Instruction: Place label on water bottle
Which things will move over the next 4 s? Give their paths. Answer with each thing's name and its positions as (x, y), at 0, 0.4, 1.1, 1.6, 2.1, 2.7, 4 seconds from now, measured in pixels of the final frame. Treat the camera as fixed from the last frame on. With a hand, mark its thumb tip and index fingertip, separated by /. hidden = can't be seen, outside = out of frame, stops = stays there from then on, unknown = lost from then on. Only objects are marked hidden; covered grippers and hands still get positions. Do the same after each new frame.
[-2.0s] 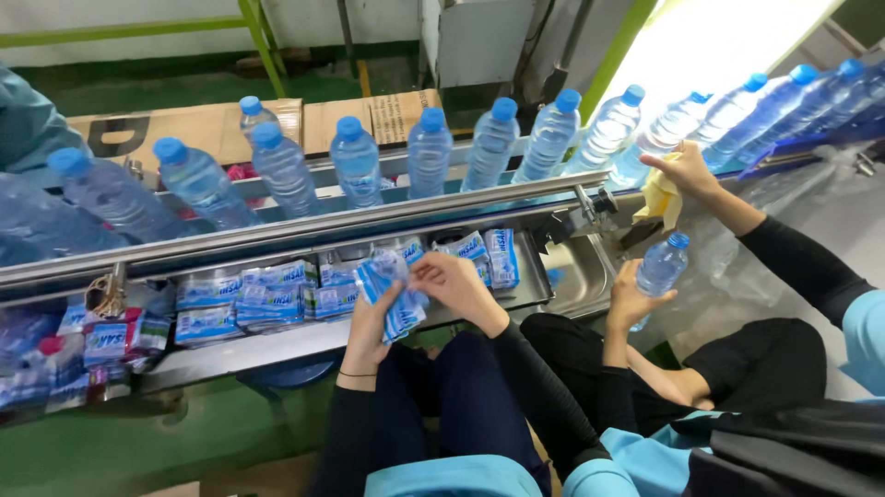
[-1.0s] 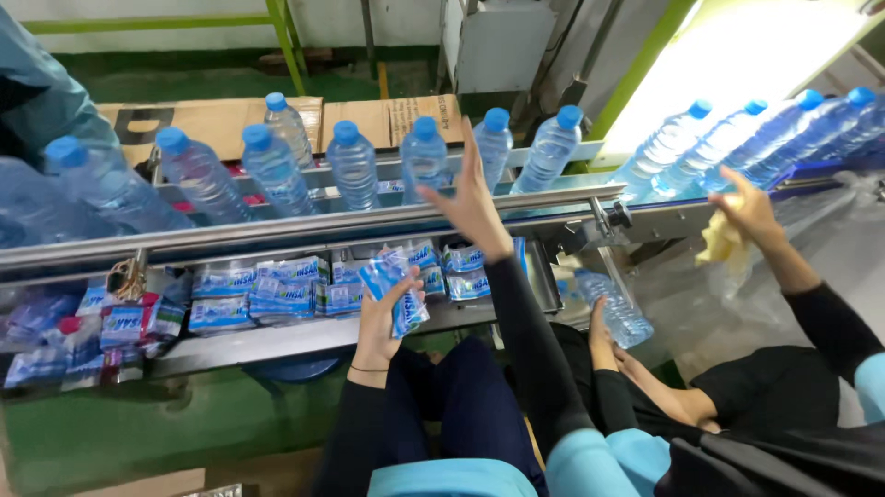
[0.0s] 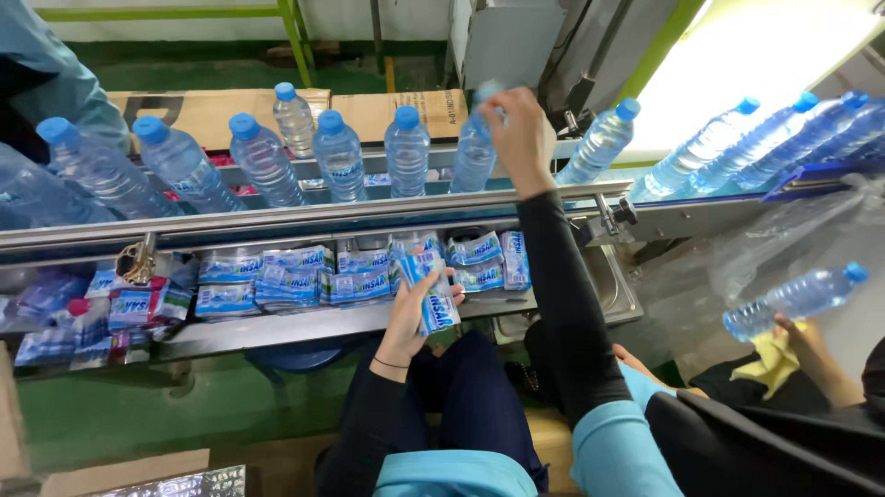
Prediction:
stack of blue bottle labels: (429, 287) (412, 288) (440, 306) (425, 306) (423, 315) (434, 276) (392, 386)
blue sleeve label: (487, 104) (420, 165) (420, 165) (420, 165) (420, 165) (420, 165) hidden
blue sleeve label: hidden hidden (552, 205) (643, 94) (556, 143) stops
blue sleeve label: hidden hidden hidden hidden hidden (484, 251) (451, 370)
left hand: (436, 280)/(427, 257) (424, 286)/(415, 265) (449, 292)/(442, 284) (435, 298)/(432, 286) (437, 309)/(438, 296) (455, 272)/(437, 253) (399, 368)/(404, 353)
right hand: (479, 107)/(480, 115) (419, 192)/(475, 120) (511, 219)/(505, 213) (619, 95)/(613, 99) (526, 191)/(590, 137) (474, 274)/(474, 267) (454, 370)/(448, 371)

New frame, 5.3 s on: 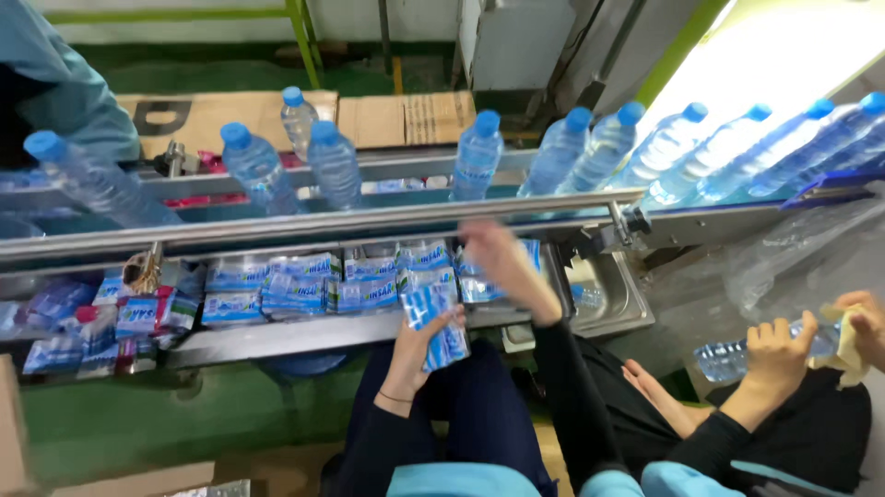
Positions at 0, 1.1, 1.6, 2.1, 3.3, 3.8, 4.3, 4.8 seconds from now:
stack of blue bottle labels: (434, 323) (433, 308) (442, 290) (442, 302) (442, 299) (434, 300) (435, 286) (435, 300)
blue sleeve label: hidden (514, 150) (459, 168) stops
blue sleeve label: hidden hidden (468, 271) (586, 114) (397, 173) stops
blue sleeve label: hidden hidden hidden hidden (629, 97) (527, 159) stops
blue sleeve label: hidden hidden hidden hidden hidden hidden (462, 274) (556, 183)
left hand: (453, 316)/(442, 305) (435, 295)/(432, 279) (456, 287)/(435, 271) (449, 302)/(435, 288) (445, 287)/(445, 281) (443, 295)/(438, 273) (447, 290)/(436, 278) (444, 295)/(438, 284)
right hand: (468, 255)/(469, 228) (496, 145)/(538, 103) (472, 284)/(473, 272) (577, 108)/(573, 111) (597, 104)/(594, 104) (513, 180)/(575, 135) (466, 298)/(466, 286) (538, 206)/(533, 198)

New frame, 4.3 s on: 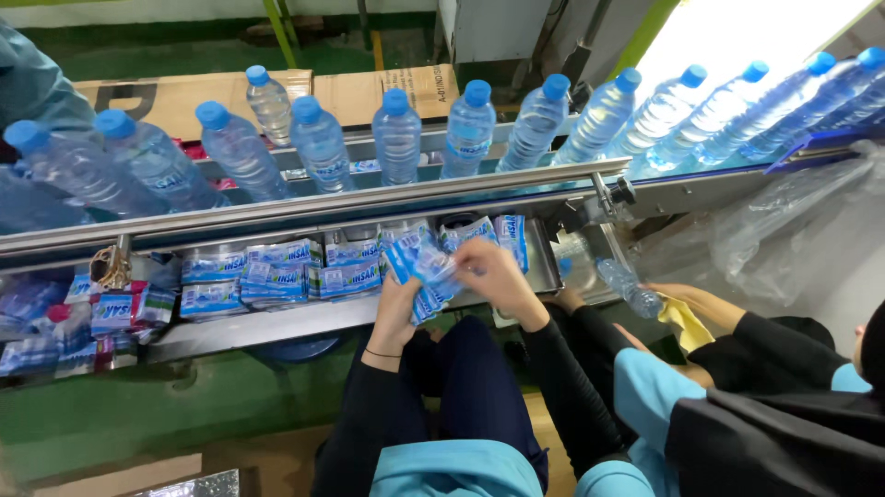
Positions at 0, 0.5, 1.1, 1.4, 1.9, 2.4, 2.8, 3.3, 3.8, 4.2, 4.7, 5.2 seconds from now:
stack of blue bottle labels: (419, 273) (420, 288) (419, 284) (416, 274) (423, 293) (420, 302) (411, 287) (411, 271) (414, 285) (404, 287) (390, 279) (400, 280)
blue sleeve label: (436, 262) (515, 164) (488, 132) (339, 164) stops
blue sleeve label: hidden hidden hidden hidden (440, 272) (501, 92) (346, 168) stops
blue sleeve label: hidden hidden hidden hidden hidden hidden hidden (407, 277) (498, 120) (439, 156) stops
blue sleeve label: hidden hidden hidden hidden hidden hidden hidden hidden hidden hidden (435, 264) (406, 283)
left hand: (431, 277)/(420, 265) (427, 282)/(422, 272) (427, 284)/(420, 271) (429, 269)/(420, 267) (429, 280)/(421, 268) (428, 293)/(420, 267) (420, 281)/(410, 261) (427, 261)/(415, 252) (416, 274)/(404, 254) (411, 276)/(398, 266) (421, 271)/(380, 255) (424, 272)/(382, 251)
right hand: (450, 285)/(449, 273) (518, 187)/(514, 179) (486, 132)/(539, 72) (459, 253)/(482, 218) (455, 273)/(459, 272) (515, 89)/(520, 73) (474, 172)/(521, 114) (445, 267)/(441, 267) (523, 97)/(539, 70) (485, 175)/(516, 153) (451, 261)/(449, 258) (436, 275)/(426, 269)

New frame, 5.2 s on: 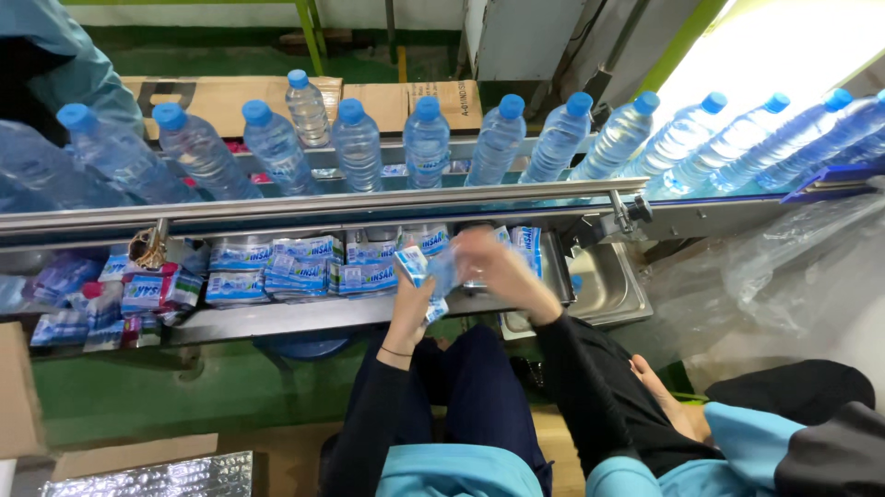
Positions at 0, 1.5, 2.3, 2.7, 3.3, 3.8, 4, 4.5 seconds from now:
stack of blue bottle labels: (419, 279) (428, 276) (432, 281) (426, 275) (419, 273) (411, 280) (407, 280) (399, 266)
blue sleeve label: (445, 265) (321, 155) stops
blue sleeve label: hidden (427, 248) (485, 109) (335, 161) stops
blue sleeve label: hidden hidden hidden hidden (435, 247) (494, 133) (470, 110) (334, 159)
left hand: (443, 273)/(404, 250) (442, 265)/(434, 254) (438, 284)/(428, 254) (435, 274)/(428, 261) (424, 263)/(416, 255) (416, 265)/(411, 261) (418, 272)/(410, 268) (416, 256)/(412, 248)
right hand: (457, 275)/(448, 268) (445, 274)/(445, 257) (480, 106)/(487, 93) (454, 197)/(482, 152) (451, 259)/(444, 246) (461, 192)/(456, 196) (459, 108)/(470, 99) (416, 228)/(434, 190)

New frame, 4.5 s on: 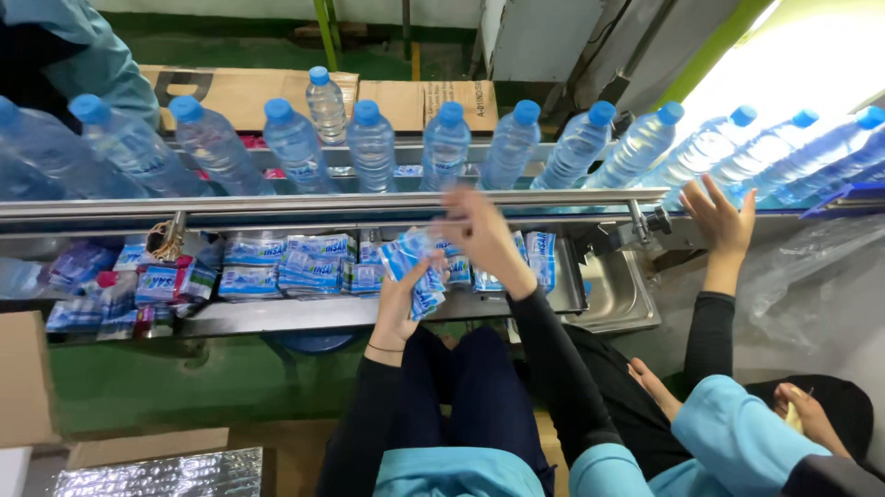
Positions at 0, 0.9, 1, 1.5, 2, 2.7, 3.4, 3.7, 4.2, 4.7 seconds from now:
stack of blue bottle labels: (413, 273) (431, 279) (427, 274) (441, 269) (448, 280) (432, 283) (459, 290) (454, 288) (460, 282) (469, 282)
blue sleeve label: hidden (503, 135) (494, 148) (265, 164) (265, 164) (265, 164) (265, 164) (265, 164) (265, 164) hidden
blue sleeve label: hidden hidden hidden (445, 245) (496, 210) (409, 165) stops
blue sleeve label: hidden hidden hidden hidden hidden hidden (613, 122) (538, 127) (309, 161) (309, 161)
left hand: (430, 264)/(427, 255) (445, 271)/(435, 246) (443, 267)/(438, 252) (457, 247)/(448, 241) (445, 256)/(440, 248) (445, 275)/(438, 255) (462, 272)/(434, 260) (456, 278)/(453, 257) (465, 263)/(455, 257) (489, 266)/(462, 252)
right hand: (433, 236)/(452, 198) (478, 146)/(516, 101) (473, 169)/(519, 113) (462, 268)/(466, 241) (487, 244)/(486, 242) (459, 187)/(512, 127) (570, 134)/(564, 146) (507, 130)/(534, 92) (470, 268)/(479, 258) (484, 271)/(491, 252)

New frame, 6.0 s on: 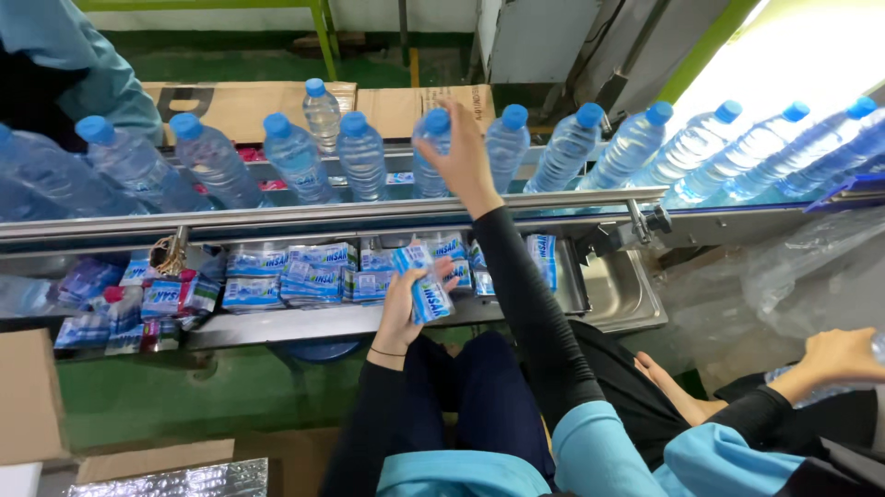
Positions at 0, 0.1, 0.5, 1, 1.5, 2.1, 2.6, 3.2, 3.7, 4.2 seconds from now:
stack of blue bottle labels: (425, 283) (430, 279) (432, 278) (407, 282) (384, 286) (382, 271) (373, 273) (380, 253) (393, 267) (373, 262)
blue sleeve label: (431, 138) (428, 144) (396, 154) (338, 156) (185, 182) (185, 182) (185, 182) (185, 182) hidden hidden
blue sleeve label: hidden hidden hidden hidden hidden (361, 126) (306, 161) (238, 172) stops
blue sleeve label: hidden hidden hidden hidden hidden hidden hidden (400, 232) (347, 133) (317, 174)
left hand: (426, 274)/(437, 261) (436, 276)/(437, 254) (444, 271)/(433, 270) (424, 270)/(414, 260) (399, 272)/(389, 262) (370, 250)/(365, 234) (380, 267)/(369, 266) (387, 246)/(379, 235) (398, 261)/(392, 259) (374, 246)/(372, 247)
right hand: (411, 139)/(432, 102) (395, 148)/(428, 96) (355, 182)/(384, 75) (304, 180)/(338, 84) (247, 201)/(278, 112) (359, 164)/(357, 168) (281, 189)/(304, 79) (399, 227)/(405, 231) (326, 143)/(332, 98) (383, 252)/(386, 234)

